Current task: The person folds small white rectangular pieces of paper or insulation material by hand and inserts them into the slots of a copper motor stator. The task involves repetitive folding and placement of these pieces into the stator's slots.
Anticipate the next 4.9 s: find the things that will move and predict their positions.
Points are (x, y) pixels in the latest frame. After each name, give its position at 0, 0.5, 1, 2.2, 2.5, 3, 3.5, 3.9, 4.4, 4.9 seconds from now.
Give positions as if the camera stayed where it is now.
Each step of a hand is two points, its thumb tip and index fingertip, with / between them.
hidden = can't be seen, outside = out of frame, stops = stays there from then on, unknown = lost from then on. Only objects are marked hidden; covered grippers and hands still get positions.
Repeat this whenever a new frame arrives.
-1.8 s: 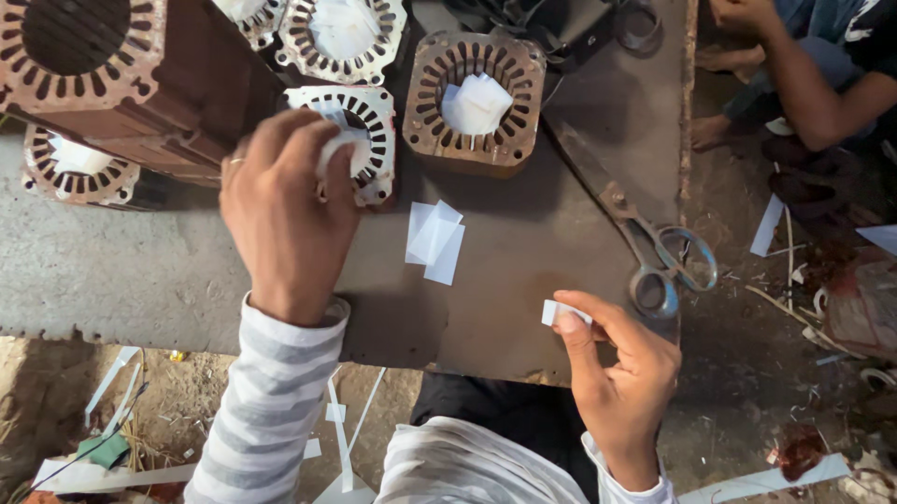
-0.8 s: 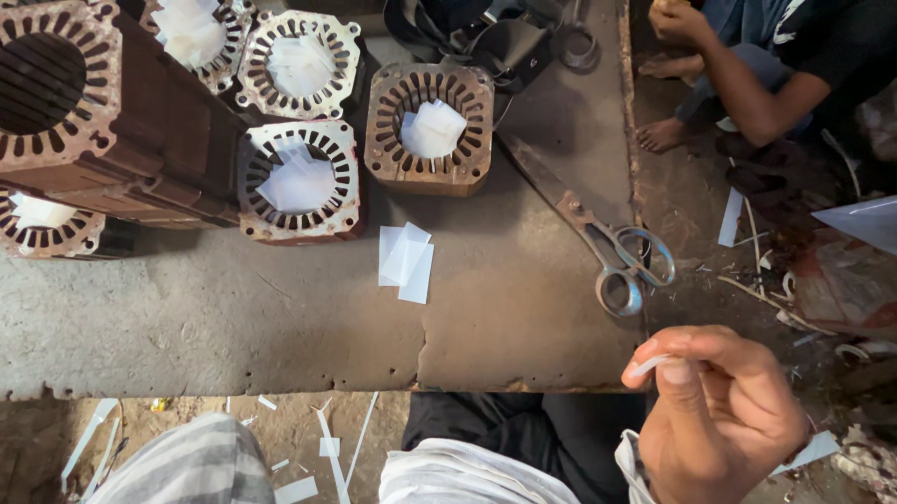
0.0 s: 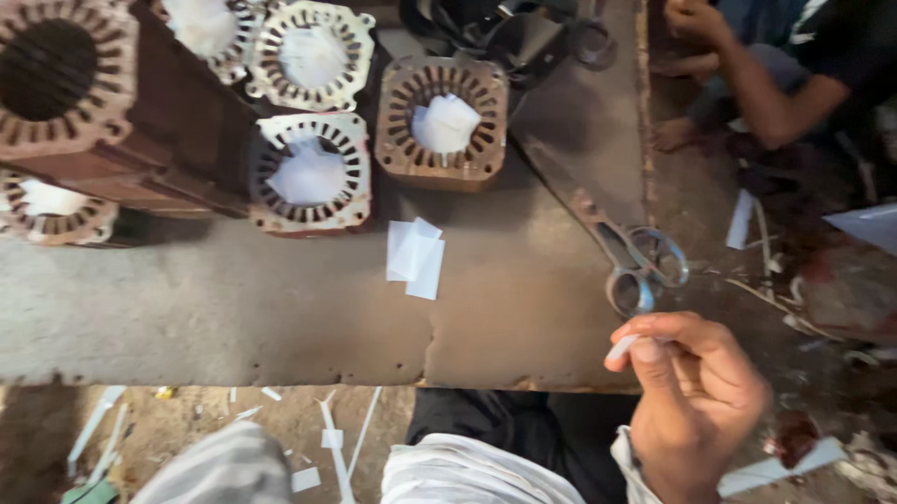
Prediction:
small folded white template strip: (625, 344) (615, 342) (543, 391) (529, 360) (529, 358) (545, 368) (546, 383) (545, 404) (539, 408) (512, 358)
white insulation paper piece: (426, 269) (421, 271) (458, 400) (524, 353) (524, 353) (528, 363) (532, 376) (541, 403) (535, 404) (511, 358)
left hand: (443, 355)/(407, 294) (456, 342)/(409, 261) (434, 423)/(435, 406) (518, 360)/(522, 338) (521, 358)/(525, 338) (519, 361)/(520, 347) (533, 377)/(535, 368) (515, 401)/(543, 386) (523, 407)/(522, 401) (483, 367)/(492, 351)
right hand: (641, 335)/(643, 329) (628, 334)/(628, 328) (556, 378)/(547, 371) (545, 359)/(538, 336) (547, 358)/(541, 335) (573, 366)/(541, 357) (560, 381)/(551, 377) (572, 396)/(563, 395) (557, 404)/(552, 388) (538, 353)/(533, 343)

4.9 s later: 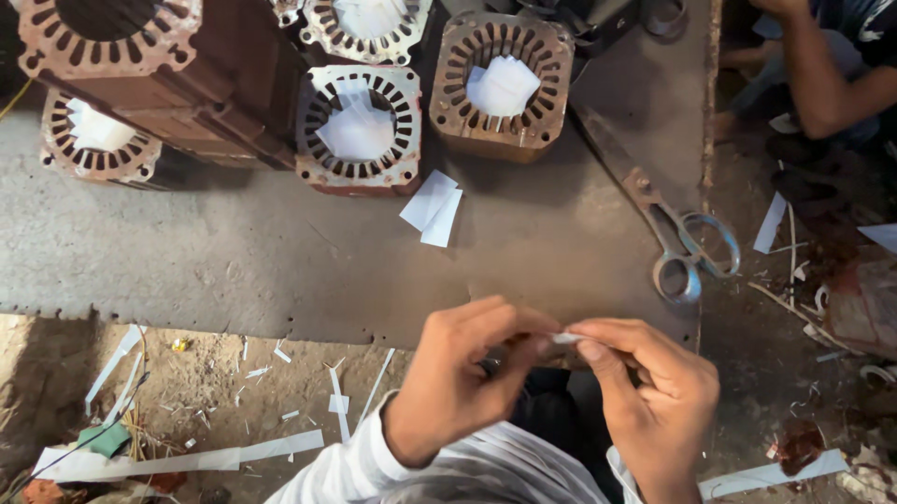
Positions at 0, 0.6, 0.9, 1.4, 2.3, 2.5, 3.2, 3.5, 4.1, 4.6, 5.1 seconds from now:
small folded white template strip: (566, 339) (572, 291) (573, 289) (574, 294) (544, 346) (561, 325) (577, 333) (574, 337) (568, 336) (573, 338) (592, 366)
white insulation paper piece: (559, 339) (372, 126) (363, 134) stops
white insulation paper piece: (442, 220) (442, 220) (442, 220) (465, 286) (513, 337) (548, 315) (565, 331) (563, 335) (559, 333) (556, 336) (576, 363)
left hand: (539, 343)/(552, 328) (361, 132)/(354, 119) (390, 186)/(389, 154) (471, 365)/(454, 287) (494, 335)/(524, 317) (503, 338)/(540, 268) (566, 328)/(574, 310) (568, 335)/(574, 317) (558, 329)/(563, 313) (557, 330)/(560, 317) (569, 353)/(576, 342)
right hand: (590, 337)/(586, 326) (583, 289)/(584, 276) (584, 289)/(586, 276) (580, 295)/(587, 281) (551, 329)/(539, 322) (575, 318)/(569, 296) (593, 336)/(585, 313) (589, 338)/(581, 316) (585, 340)/(582, 317) (595, 346)/(578, 323) (621, 373)/(585, 356)

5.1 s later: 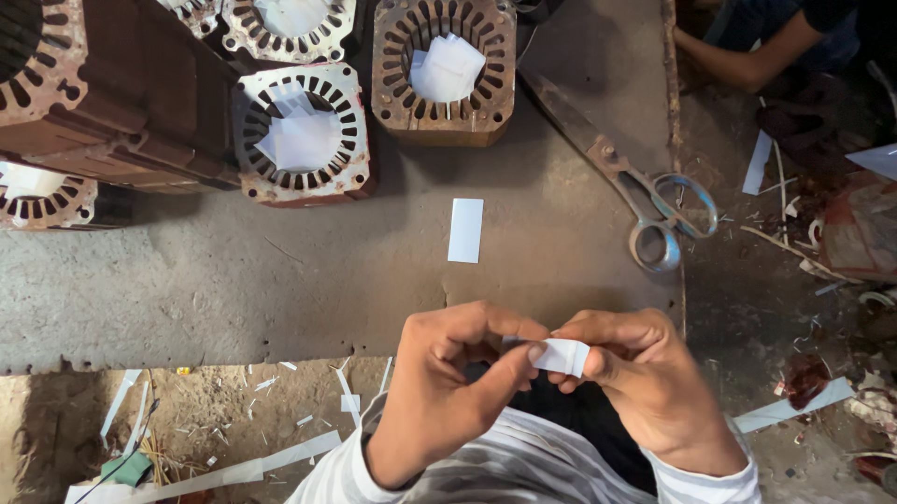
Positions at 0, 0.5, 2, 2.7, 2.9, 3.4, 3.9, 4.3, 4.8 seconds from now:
small folded white template strip: (562, 357) (558, 367) (557, 359) (555, 295) (553, 295) (551, 297) (565, 302) (554, 338) (535, 350)
white insulation paper piece: (548, 354) (549, 363) (538, 356) (291, 107) (301, 124) (282, 131) stops
white insulation paper piece: (465, 230) (465, 230) (465, 230) (465, 230) (465, 230) (465, 230) (471, 219) (471, 313) (472, 314)
left hand: (534, 350)/(540, 337) (539, 365)/(542, 357) (532, 356)/(531, 351) (276, 115)/(272, 106) (305, 122)/(296, 120) (318, 132)/(265, 100) (506, 325)/(467, 235) (451, 371)/(461, 348) (459, 364)/(462, 351)
right hand: (593, 360)/(558, 345) (568, 363)/(562, 353) (543, 365)/(551, 347) (561, 291)/(556, 282) (560, 289)/(555, 280) (559, 291)/(555, 280) (570, 299)/(570, 275) (574, 322)/(565, 313) (554, 338)/(548, 336)

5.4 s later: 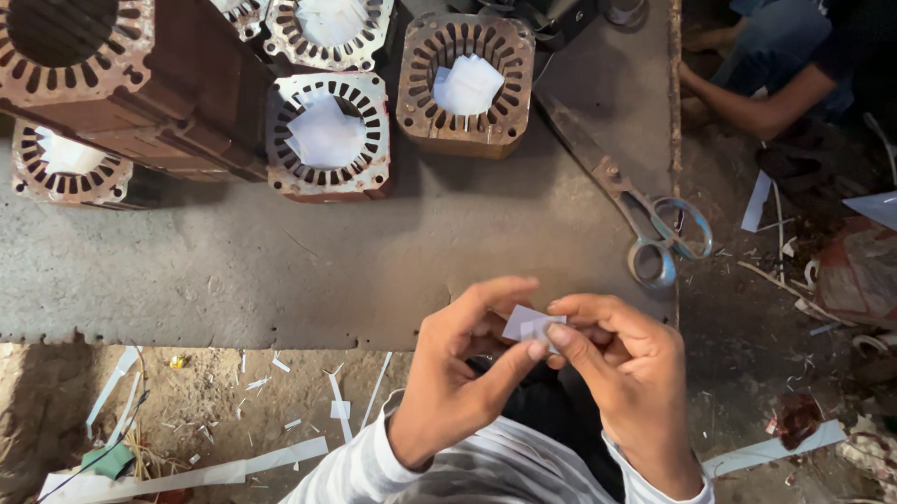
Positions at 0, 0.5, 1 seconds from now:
left hand: (535, 343)/(529, 296) (520, 332)/(526, 313) (519, 336)/(523, 317)

